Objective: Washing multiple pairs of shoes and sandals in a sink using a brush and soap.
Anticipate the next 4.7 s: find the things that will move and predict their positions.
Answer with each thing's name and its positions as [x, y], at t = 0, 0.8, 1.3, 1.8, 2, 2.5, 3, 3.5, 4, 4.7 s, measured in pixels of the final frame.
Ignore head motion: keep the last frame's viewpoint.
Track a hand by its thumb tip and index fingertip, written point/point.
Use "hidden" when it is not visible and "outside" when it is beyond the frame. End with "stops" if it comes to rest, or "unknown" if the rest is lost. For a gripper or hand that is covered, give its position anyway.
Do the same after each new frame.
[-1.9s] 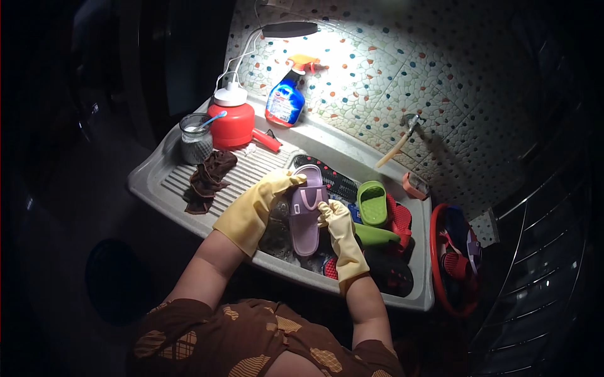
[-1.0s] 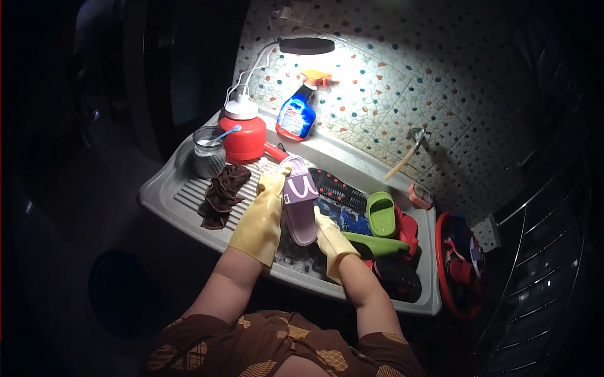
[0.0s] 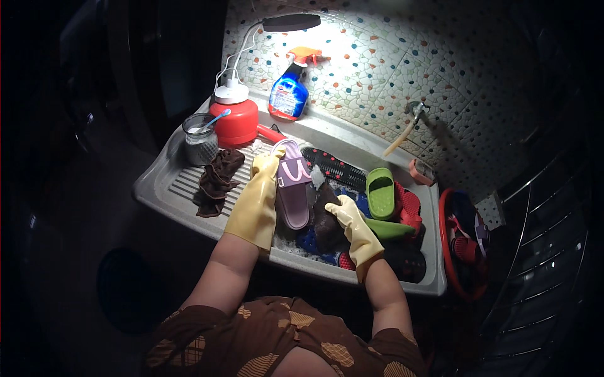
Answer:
purple slide sandal: [293, 185] [296, 190] [306, 207] [309, 222] [310, 221] [348, 188] [314, 189] [280, 171] [275, 173] [266, 174]
black scrubbing brush: hidden [345, 175] [350, 178] [350, 182] [350, 182] [400, 194] [358, 181] [313, 204] [306, 186] [281, 168]
left hand: [275, 148]/[271, 154] [286, 157]/[275, 161] [310, 167]/[297, 172] [325, 183]/[322, 192] [325, 182]/[321, 191] [310, 163]/[318, 178] [311, 174]/[328, 190] [273, 135]/[299, 141] [272, 144]/[286, 151] [278, 146]/[289, 152]
right hand: [324, 206]/[329, 202] [348, 186]/[337, 192] [340, 190]/[338, 189] [336, 193]/[337, 188] [332, 197]/[335, 192] [383, 188]/[389, 196] [342, 186]/[339, 188] [318, 214]/[320, 200] [306, 200]/[313, 187] [286, 181]/[289, 174]

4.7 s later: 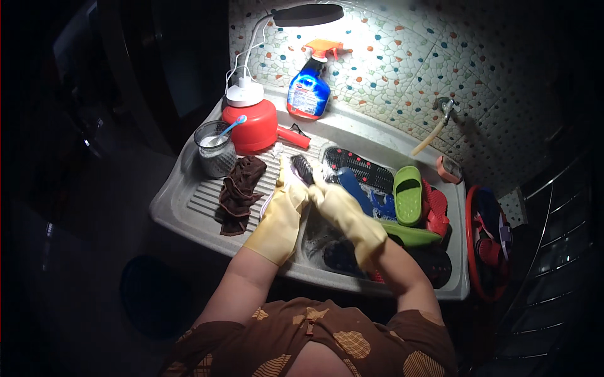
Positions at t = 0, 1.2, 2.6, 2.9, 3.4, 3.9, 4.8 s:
purple slide sandal: [290, 179] [297, 177] [299, 176] [306, 174] [301, 172] [293, 191] [298, 198]
black scrubbing brush: [306, 175] [314, 173] [321, 173] [297, 183] [316, 173] [322, 185] [309, 188]
left hand: [301, 149]/[313, 154] [301, 152]/[310, 158] [304, 149]/[310, 155] [306, 149]/[311, 156] [311, 151]/[315, 159] [333, 194]/[324, 191] [334, 205]/[325, 201]
right hand: [313, 191]/[315, 181] [319, 187]/[324, 171] [328, 183]/[333, 166] [310, 196]/[309, 189] [322, 189]/[325, 174] [340, 190]/[335, 193] [328, 188]/[319, 208]

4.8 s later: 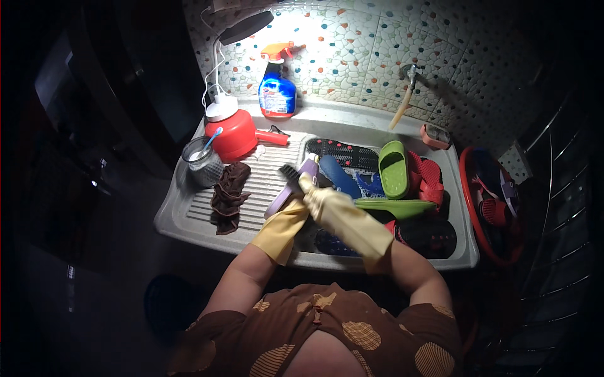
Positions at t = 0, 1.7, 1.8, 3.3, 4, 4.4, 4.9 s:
purple slide sandal: [286, 192] [307, 194] [308, 193] [328, 179] [334, 204] [324, 187] [328, 185]
black scrubbing brush: [293, 181] [351, 183] [351, 183] [371, 157] [354, 164] [340, 186] [338, 180]
left hand: [320, 192]/[313, 191] [344, 197]/[338, 197] [342, 196]/[336, 196] [349, 183]/[350, 180] [343, 205]/[341, 190] [320, 188]/[310, 181] [329, 190]/[322, 185]
right hand: [310, 177]/[308, 199] [358, 195]/[354, 192] [357, 192]/[354, 190] [361, 174]/[372, 165] [351, 185]/[351, 169] [347, 202]/[346, 190] [343, 194]/[344, 187]

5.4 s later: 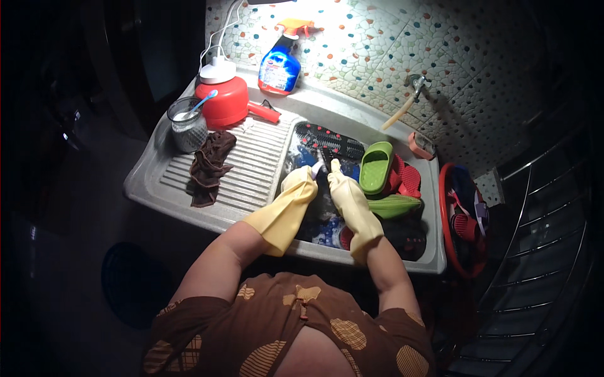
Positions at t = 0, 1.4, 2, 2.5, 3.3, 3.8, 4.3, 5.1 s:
purple slide sandal: [317, 171] [305, 163] [304, 151] [308, 161] [315, 161] [310, 165] [314, 155] [320, 163]
black scrubbing brush: [328, 161] [313, 151] [327, 173] [316, 146] [328, 148] [316, 155] [333, 144] [334, 146]
left hand: [313, 177]/[310, 176] [309, 167]/[307, 170] [307, 153]/[296, 150] [313, 162]/[306, 156] [311, 167]/[312, 153] [314, 169]/[316, 164] [316, 160]/[315, 146] [318, 161]/[319, 143]
right hand: [329, 177]/[330, 170] [322, 166]/[325, 152] [330, 182]/[337, 172] [316, 153]/[320, 147] [323, 163]/[325, 161] [321, 169]/[330, 160] [337, 160]/[338, 155] [344, 166]/[341, 157]

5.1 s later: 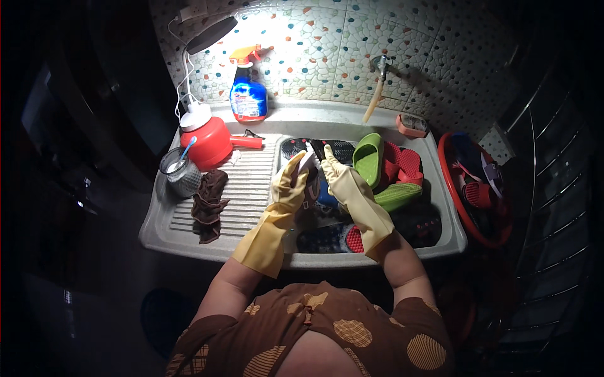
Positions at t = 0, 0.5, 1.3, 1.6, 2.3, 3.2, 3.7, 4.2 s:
purple slide sandal: [308, 174] [309, 182] [298, 185] [293, 179] [275, 179] [277, 181] [296, 195] [303, 194]
black scrubbing brush: [318, 155] [320, 163] [303, 176] [306, 172] [281, 163] [284, 168] [323, 177] [284, 193]
left hand: [306, 173]/[301, 156] [306, 184]/[310, 173] [302, 185]/[304, 183] [295, 179]/[298, 173] [270, 171]/[273, 168] [280, 176]/[275, 168] [274, 163]/[278, 162] [273, 163]/[280, 168]
right hand: [332, 171]/[329, 163] [315, 170]/[319, 175] [315, 188]/[318, 174] [308, 183]/[309, 165] [278, 184]/[278, 184] [285, 184]/[287, 183] [316, 195]/[337, 194] [291, 202]/[293, 186]

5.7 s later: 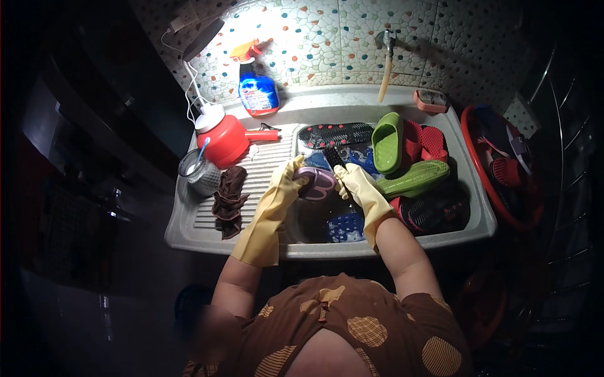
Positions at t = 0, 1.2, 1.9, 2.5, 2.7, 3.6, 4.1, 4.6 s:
purple slide sandal: [316, 183] [319, 174] [318, 173] [315, 175] [317, 180] [319, 183] [309, 181] [305, 175]
black scrubbing brush: [335, 163] [309, 171] [306, 173] [311, 170] [332, 167] [332, 168] [335, 168] [326, 162]
left hand: [307, 177]/[304, 160] [310, 181]/[305, 178] [307, 182]/[300, 181] [309, 183]/[302, 181] [309, 185]/[303, 180] [310, 186]/[304, 181] [294, 177]/[289, 176] [281, 166]/[281, 165]
right hand: [336, 166]/[337, 178] [321, 174]/[330, 198] [321, 168]/[322, 193] [326, 170]/[329, 195] [333, 166]/[335, 190] [337, 166]/[336, 194] [341, 167]/[341, 191] [329, 165]/[332, 185]

